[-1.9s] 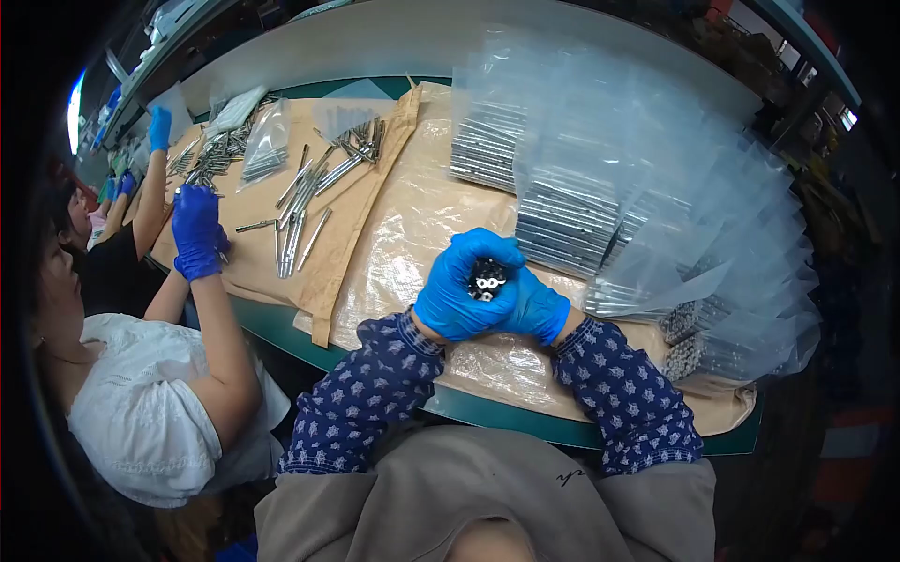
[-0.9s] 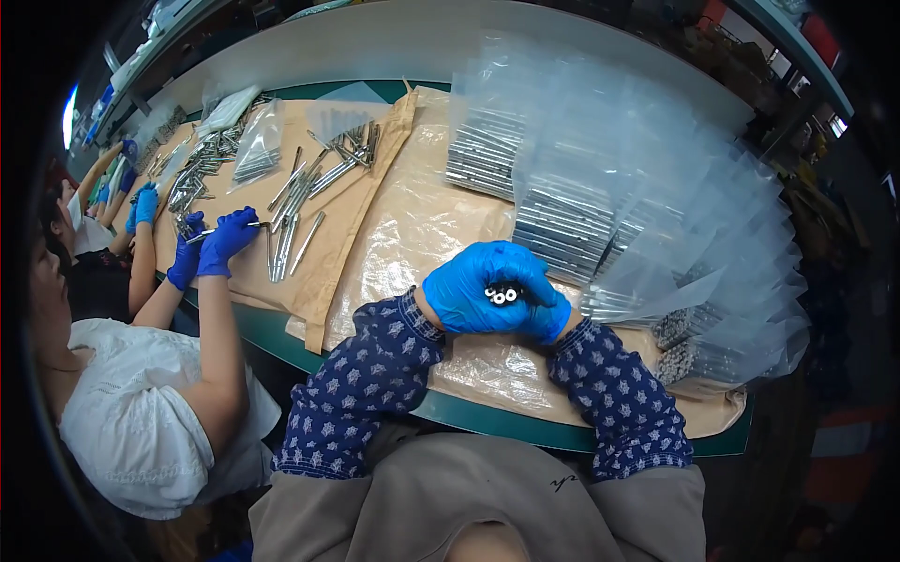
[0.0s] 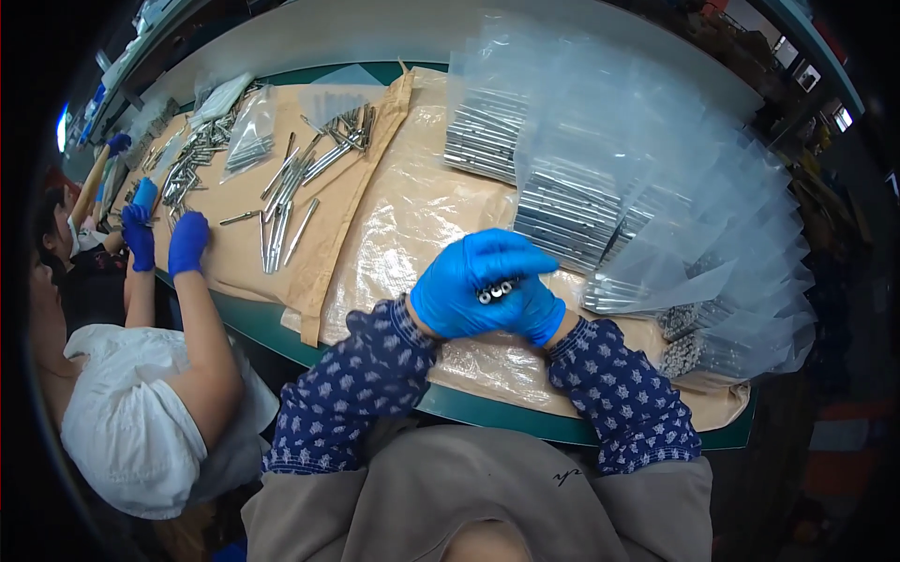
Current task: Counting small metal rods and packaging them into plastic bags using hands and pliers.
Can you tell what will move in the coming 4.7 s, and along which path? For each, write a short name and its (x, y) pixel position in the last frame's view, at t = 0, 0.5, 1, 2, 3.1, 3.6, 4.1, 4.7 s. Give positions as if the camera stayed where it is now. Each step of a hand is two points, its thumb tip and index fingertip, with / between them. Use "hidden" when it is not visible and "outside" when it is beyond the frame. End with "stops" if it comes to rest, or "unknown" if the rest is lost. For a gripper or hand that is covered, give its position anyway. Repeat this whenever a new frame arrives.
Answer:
bundle of metal rods: (496, 291) (497, 271) (498, 274) (512, 269) (499, 286) (502, 287) (510, 296) (511, 285)
left hand: (525, 289)/(553, 265) (528, 285)/(544, 250) (526, 294)/(541, 273) (532, 271)/(552, 250) (529, 304)/(528, 265) (530, 304)/(522, 262) stops
right hand: (460, 313)/(457, 260) (464, 286)/(463, 248) (473, 317)/(471, 265) (476, 286)/(479, 249) (468, 338)/(462, 289) (476, 345)/(465, 291) (483, 353)/(467, 299) (485, 329)/(468, 296)

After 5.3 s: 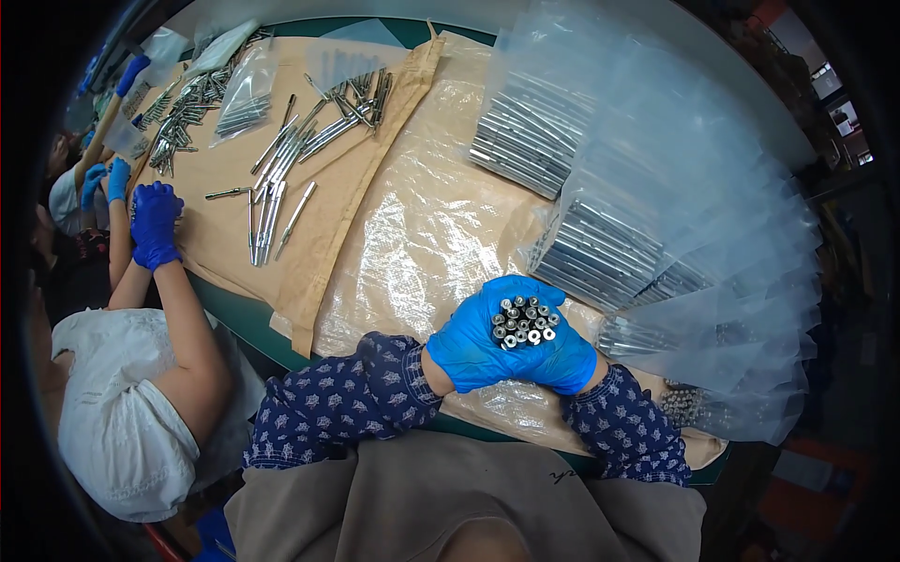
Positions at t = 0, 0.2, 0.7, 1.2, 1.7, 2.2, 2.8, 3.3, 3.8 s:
bundle of metal rods: (523, 322) (522, 321) (524, 316) (519, 393) (542, 327) (542, 338) (542, 323) (534, 323) (532, 308)
left hand: (548, 348)/(554, 294) (547, 349)/(549, 290) (533, 324)/(532, 227) (502, 353)/(526, 342) (537, 357)/(558, 311) (536, 363)/(561, 321) (547, 351)/(560, 314) (534, 351)/(548, 315) (524, 334)/(534, 309)

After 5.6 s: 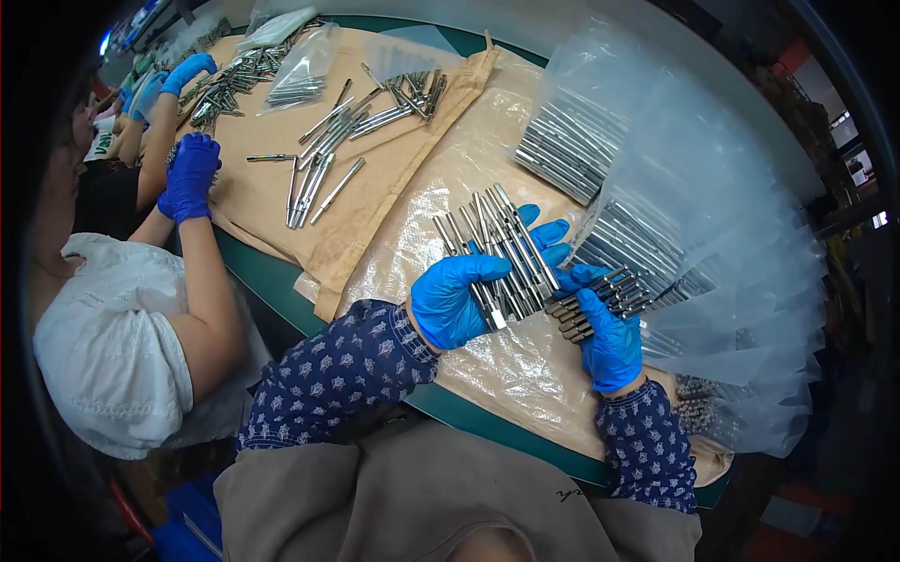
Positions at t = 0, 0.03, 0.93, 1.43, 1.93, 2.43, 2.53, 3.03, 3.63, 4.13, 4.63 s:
bundle of metal rods: (496, 259) (497, 258) (492, 255) (486, 247) (479, 243) (486, 249) (484, 250) (476, 253) (483, 252) (476, 259) (460, 250)
smaller bunch of metal rods: (602, 302) (602, 302) (597, 306) (587, 339) (579, 334) (578, 334) (575, 334) (575, 334) (576, 333) (577, 328) (577, 323)
left hand: (508, 273)/(540, 212) (508, 271)/(538, 211) (452, 201)/(540, 205) (431, 190)/(528, 200) (412, 187)/(521, 190) (390, 203)/(515, 204) unknown
right hand: (583, 293)/(578, 271) (584, 294)/(579, 271) (569, 304)/(560, 284) (597, 327)/(567, 287) (660, 306)/(555, 279) (652, 304)/(558, 279) (649, 302)/(556, 280) (648, 302)/(553, 280) (647, 300)/(555, 279) (652, 300)/(560, 276) (663, 301)/(560, 269)

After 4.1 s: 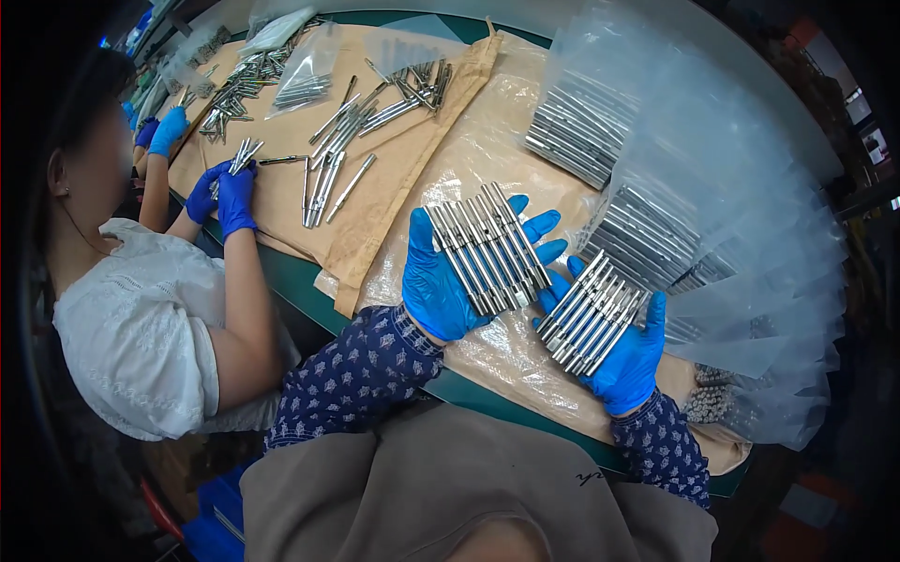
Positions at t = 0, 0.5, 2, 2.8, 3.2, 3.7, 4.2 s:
bundle of metal rods: (487, 251) (470, 242) (466, 242) hidden hidden (458, 238) (400, 215)
smaller bunch of metal rods: (592, 315) (591, 311) (605, 330) (585, 329) (594, 333) (549, 306) (498, 277)
left hand: (413, 204)/(529, 204) (387, 199)/(503, 191) (384, 203)/(498, 188) unknown
right hand: (667, 286)/(574, 263) (677, 288)/(574, 256) (699, 307)/(567, 261) (682, 297)/(554, 266) (684, 300)/(555, 269) unknown

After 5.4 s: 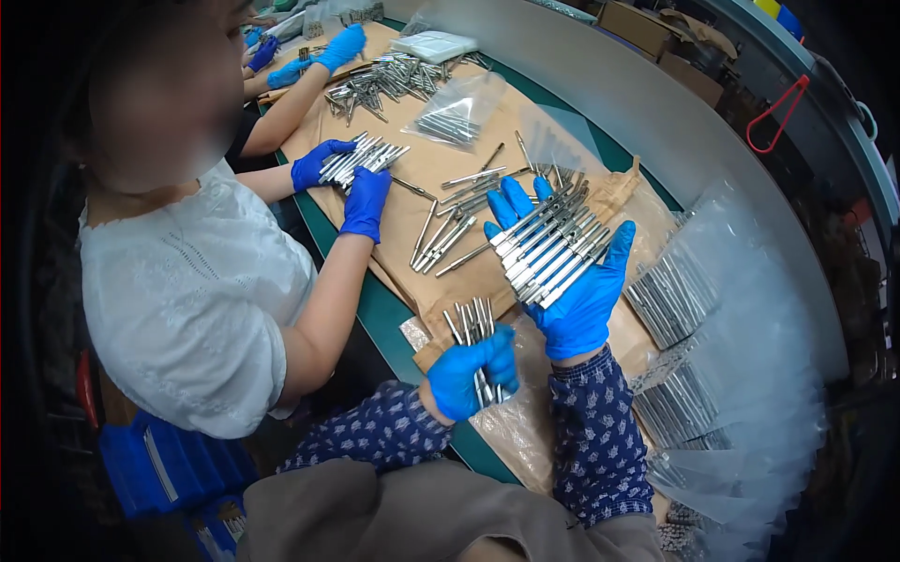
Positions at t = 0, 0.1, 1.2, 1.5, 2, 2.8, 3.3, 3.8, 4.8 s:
bundle of metal rods: (478, 351) (467, 365) (546, 325) (522, 400) (490, 306) (535, 324) (545, 341) (543, 341) (559, 365)
smaller bunch of metal rods: (551, 243) (542, 242) (513, 243) (516, 254) (596, 340) (603, 384) (621, 373) (617, 379) (606, 374)
left hand: (489, 337)/(501, 340) (494, 393)/(502, 385) (511, 308)/(539, 260) (516, 403)/(542, 376) (505, 289)/(527, 282) (556, 315)/(571, 313) (567, 336)/(579, 336) (560, 337)/(579, 334) (572, 371)/(586, 359)
right hand: (633, 223)/(539, 183) (623, 219)/(536, 182) (590, 228)/(513, 189) (597, 226)/(506, 194) (673, 323)/(584, 282) (631, 388)/(581, 334) (634, 385)/(610, 323) (633, 406)/(598, 333) (581, 381)/(594, 334)

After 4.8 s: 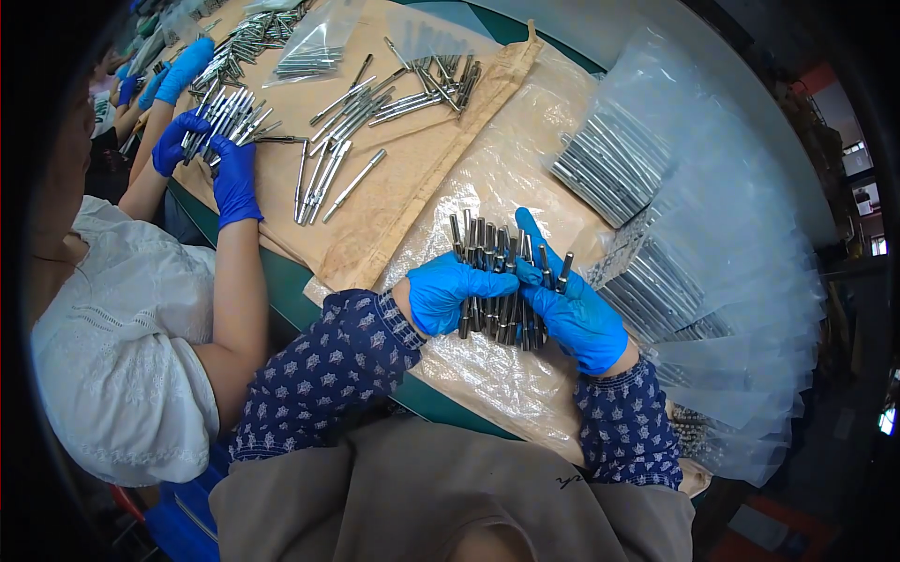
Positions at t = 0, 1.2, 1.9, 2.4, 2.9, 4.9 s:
bundle of metal rods: (491, 278) (483, 263) (493, 281) (493, 282) (504, 298) (478, 265)
smaller bunch of metal rods: (551, 274) (508, 377) (578, 279) (552, 272) hidden (588, 287)
left hand: (507, 282)/(522, 261) (497, 250)/(517, 237) (511, 268)/(535, 263) (508, 271)/(528, 254) (512, 296)/(532, 278) (477, 252)/(533, 219)
right hand: (522, 290)/(523, 230) (512, 398)/(527, 382) (565, 260)/(552, 292) (529, 267)/(535, 227) (531, 278)/(518, 285) (575, 275)/(571, 266)

